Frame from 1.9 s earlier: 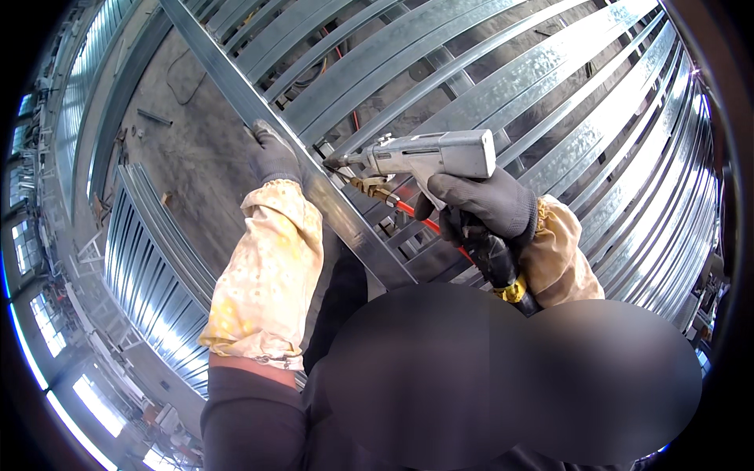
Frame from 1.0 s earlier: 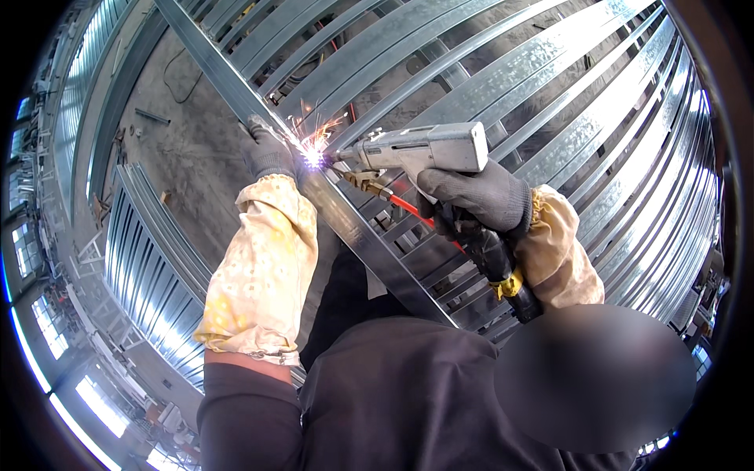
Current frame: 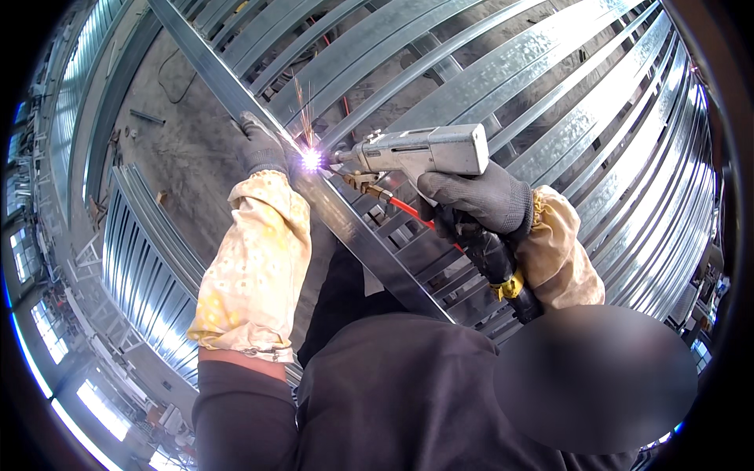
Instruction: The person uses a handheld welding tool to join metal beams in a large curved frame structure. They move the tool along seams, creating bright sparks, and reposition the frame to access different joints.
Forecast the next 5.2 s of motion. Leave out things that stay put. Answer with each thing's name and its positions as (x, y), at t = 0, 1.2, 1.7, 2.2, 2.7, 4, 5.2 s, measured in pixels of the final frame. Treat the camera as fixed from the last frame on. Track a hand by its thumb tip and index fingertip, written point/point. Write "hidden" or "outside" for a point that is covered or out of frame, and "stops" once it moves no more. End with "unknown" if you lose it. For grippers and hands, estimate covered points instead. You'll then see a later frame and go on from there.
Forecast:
silver handheld welding gun: (421, 154) (441, 178) (444, 183) (447, 187) (449, 193) (457, 204) (463, 215)
right hand: (425, 180)/(414, 181) (446, 209)/(431, 196) (448, 208)/(436, 209) (448, 218)/(434, 203) (452, 224)/(442, 220) (461, 236)/(444, 215) (468, 246)/(453, 233)

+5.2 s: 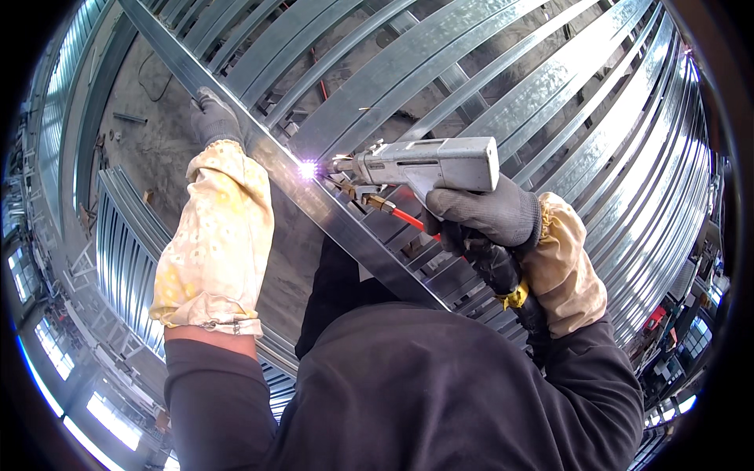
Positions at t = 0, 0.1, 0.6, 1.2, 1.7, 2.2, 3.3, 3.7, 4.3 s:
silver handheld welding gun: (425, 167) (427, 169) (431, 174) (436, 180) (440, 185) (451, 188) (393, 139) stops
right hand: (431, 200)/(418, 191) (431, 199)/(419, 193) (435, 206)/(423, 196) (442, 211)/(425, 194) (444, 217)/(429, 199) (459, 218)/(439, 196) (392, 171)/(381, 162) (395, 176)/(388, 169) (395, 180)/(387, 171)

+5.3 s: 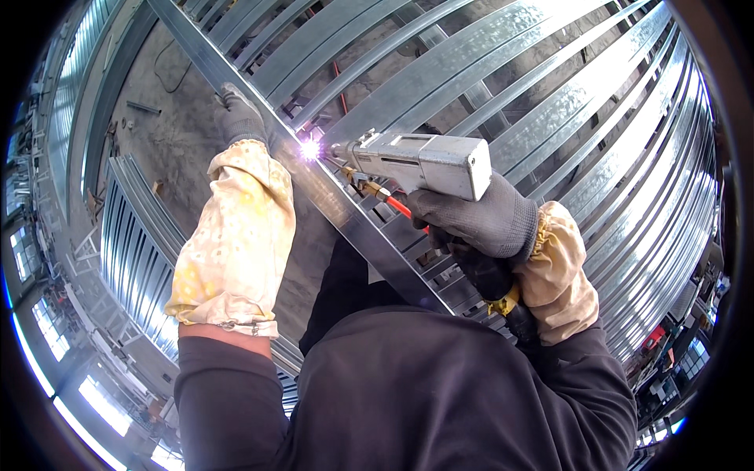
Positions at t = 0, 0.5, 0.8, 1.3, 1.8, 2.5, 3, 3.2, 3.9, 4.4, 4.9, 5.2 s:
silver handheld welding gun: (415, 165) (416, 164) (413, 169) (400, 173) (386, 219) (366, 218) (396, 213) (398, 212) (446, 215) (394, 334) (392, 426) (377, 460)
left hand: (221, 84)/(227, 89) (224, 82)/(230, 88) (224, 82)/(229, 90) (235, 79)/(234, 88) (242, 120)/(248, 105) (325, 187)/(366, 222) (332, 187)/(376, 219) (336, 186)/(377, 220) (311, 169)/(360, 185) (219, 152)/(285, 191) (222, 277)/(302, 306) (235, 366)/(296, 377)
right hand: (415, 212)/(407, 191) (419, 206)/(413, 193) (414, 216)/(409, 198) (395, 219)/(392, 202) (366, 260)/(381, 219) (339, 263)/(359, 213) (371, 258)/(383, 208) (376, 258)/(387, 203) (460, 269)/(432, 221) (401, 411)/(381, 326) outside/(377, 409) outside/(367, 442)

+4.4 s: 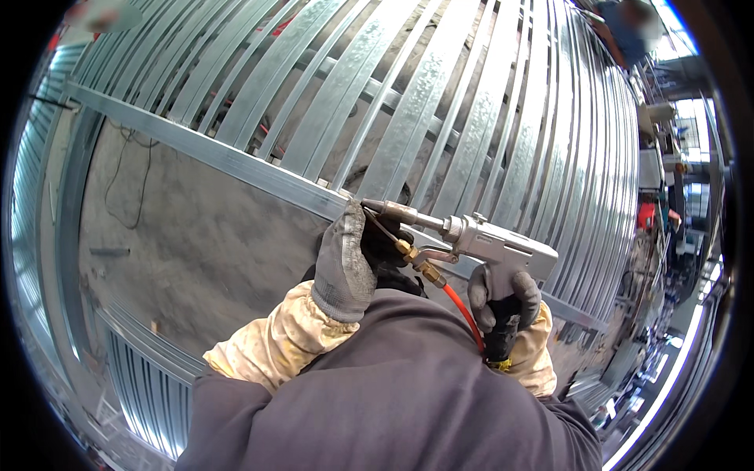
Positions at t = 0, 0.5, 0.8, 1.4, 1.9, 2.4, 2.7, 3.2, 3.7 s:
silver handheld welding gun: (492, 247) (525, 310) (534, 346) (600, 346) (542, 291) (321, 173) (299, 139) (297, 130) (302, 131)
left hand: (346, 201)/(396, 210) (413, 255)/(450, 255) (449, 301)/(471, 298) (520, 312)/(524, 294) (354, 293)/(377, 266) (206, 197)/(230, 176) (194, 141)/(211, 137) (198, 126)/(215, 130) (203, 124)/(220, 132)
right hand: (526, 274)/(480, 257) (547, 341)/(507, 315) (552, 376)/(517, 347) (584, 378)/(577, 338) (532, 274)/(545, 262) (293, 157)/(329, 168) (277, 120)/(301, 131) (281, 105)/(300, 121) (285, 109)/(305, 123)

